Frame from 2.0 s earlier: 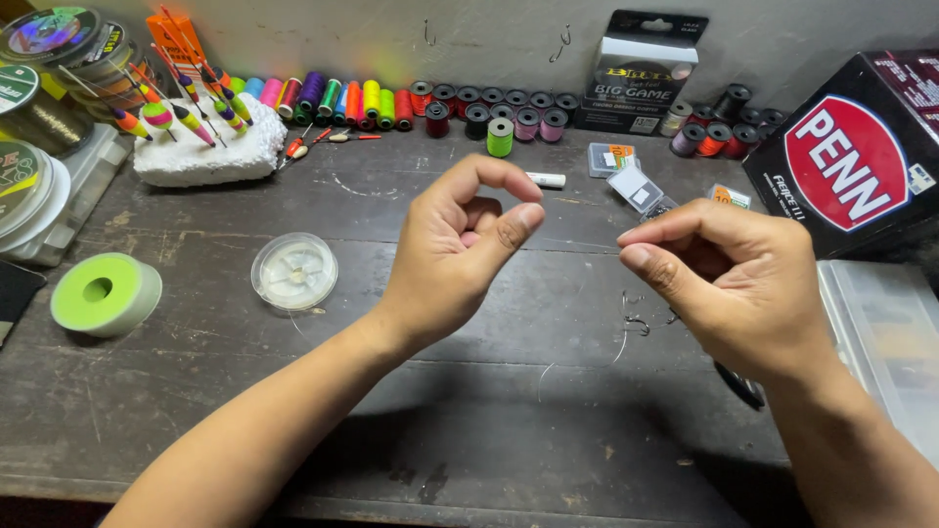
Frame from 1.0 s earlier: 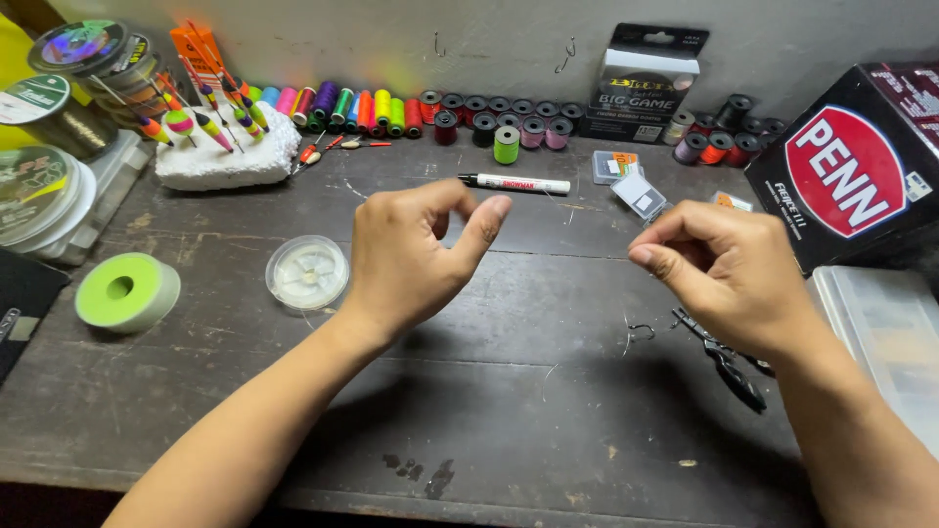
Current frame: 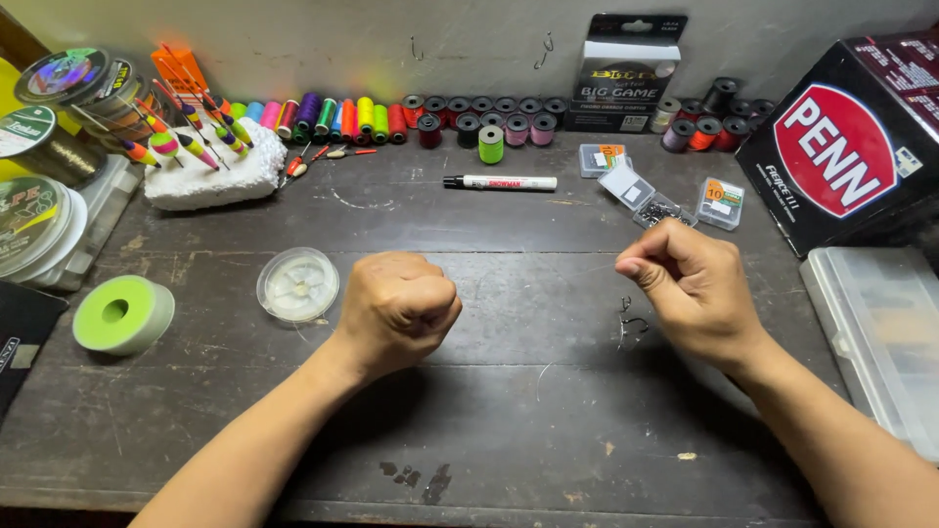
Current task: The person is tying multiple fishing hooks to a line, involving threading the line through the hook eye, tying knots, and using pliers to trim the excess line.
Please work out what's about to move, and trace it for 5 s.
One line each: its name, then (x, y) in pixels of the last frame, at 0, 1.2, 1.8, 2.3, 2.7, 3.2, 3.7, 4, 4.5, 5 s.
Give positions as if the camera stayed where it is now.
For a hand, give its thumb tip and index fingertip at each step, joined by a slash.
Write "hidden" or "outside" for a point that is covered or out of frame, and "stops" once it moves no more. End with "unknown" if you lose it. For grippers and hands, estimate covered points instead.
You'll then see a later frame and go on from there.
thin clear fishing line: (540, 279) (528, 275) (545, 288) (552, 283) (542, 289) (525, 322) (538, 304) (540, 305) (527, 298) (529, 292)
small black fishing hook: (625, 305) hidden hidden hidden (565, 299) (561, 298) (558, 297) (558, 311) stops
left hand: (449, 284)/(412, 325) (454, 282)/(489, 270) (509, 306)/(520, 306) (512, 307)/(529, 289) (511, 316)/(519, 281) (508, 312)/(526, 287) (517, 310)/(521, 305) (517, 306)/(517, 305) (493, 286)/(496, 284) (490, 279)/(492, 280)
right hand: (619, 255)/(619, 264) (568, 256)/(570, 258) (571, 269)/(574, 269) (577, 254)/(573, 250) (570, 262)/(565, 256) (534, 334)/(529, 310) (568, 311)/(561, 304) (588, 284)/(585, 275) (608, 285)/(607, 291) (599, 300)/(593, 297)

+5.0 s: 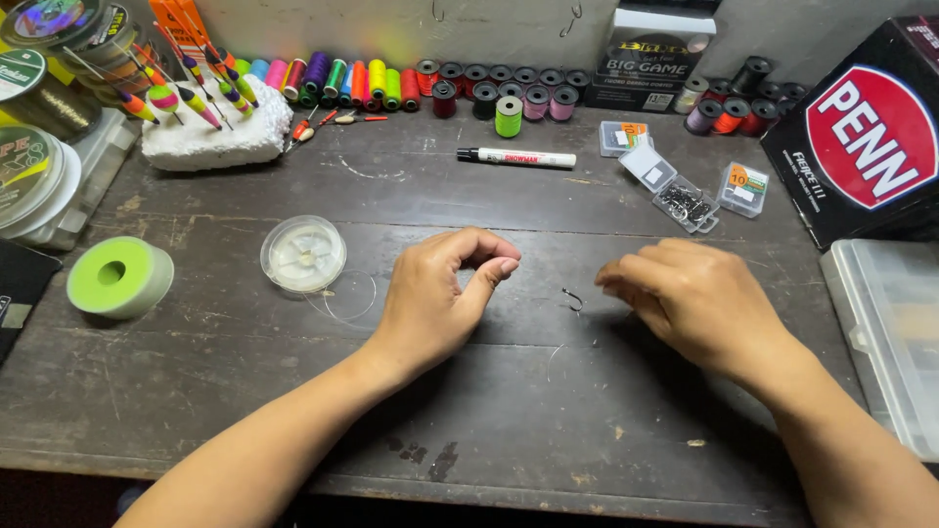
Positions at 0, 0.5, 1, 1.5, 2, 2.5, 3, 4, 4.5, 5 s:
thin clear fishing line: (546, 274) (547, 277) (544, 274) (545, 275) (554, 288) (557, 296) (554, 291) (554, 297) (550, 292) (541, 291)
left hand: (508, 260)/(510, 260) (513, 267)/(518, 264) (512, 261)/(516, 257) (510, 257)/(512, 257) (538, 286)/(542, 294) (537, 295)/(544, 301) (536, 290)/(540, 281) (538, 300)/(540, 297) (532, 289)/(538, 288) (524, 279)/(529, 279)
right hand: (617, 286)/(610, 283) (631, 248)/(615, 214) (614, 266)/(620, 264) (671, 249)/(678, 264) (630, 252)/(626, 249) (621, 252)/(618, 249) (585, 295)/(584, 279) (601, 266)/(601, 267) (593, 268)/(594, 264) (718, 267)/(629, 221)

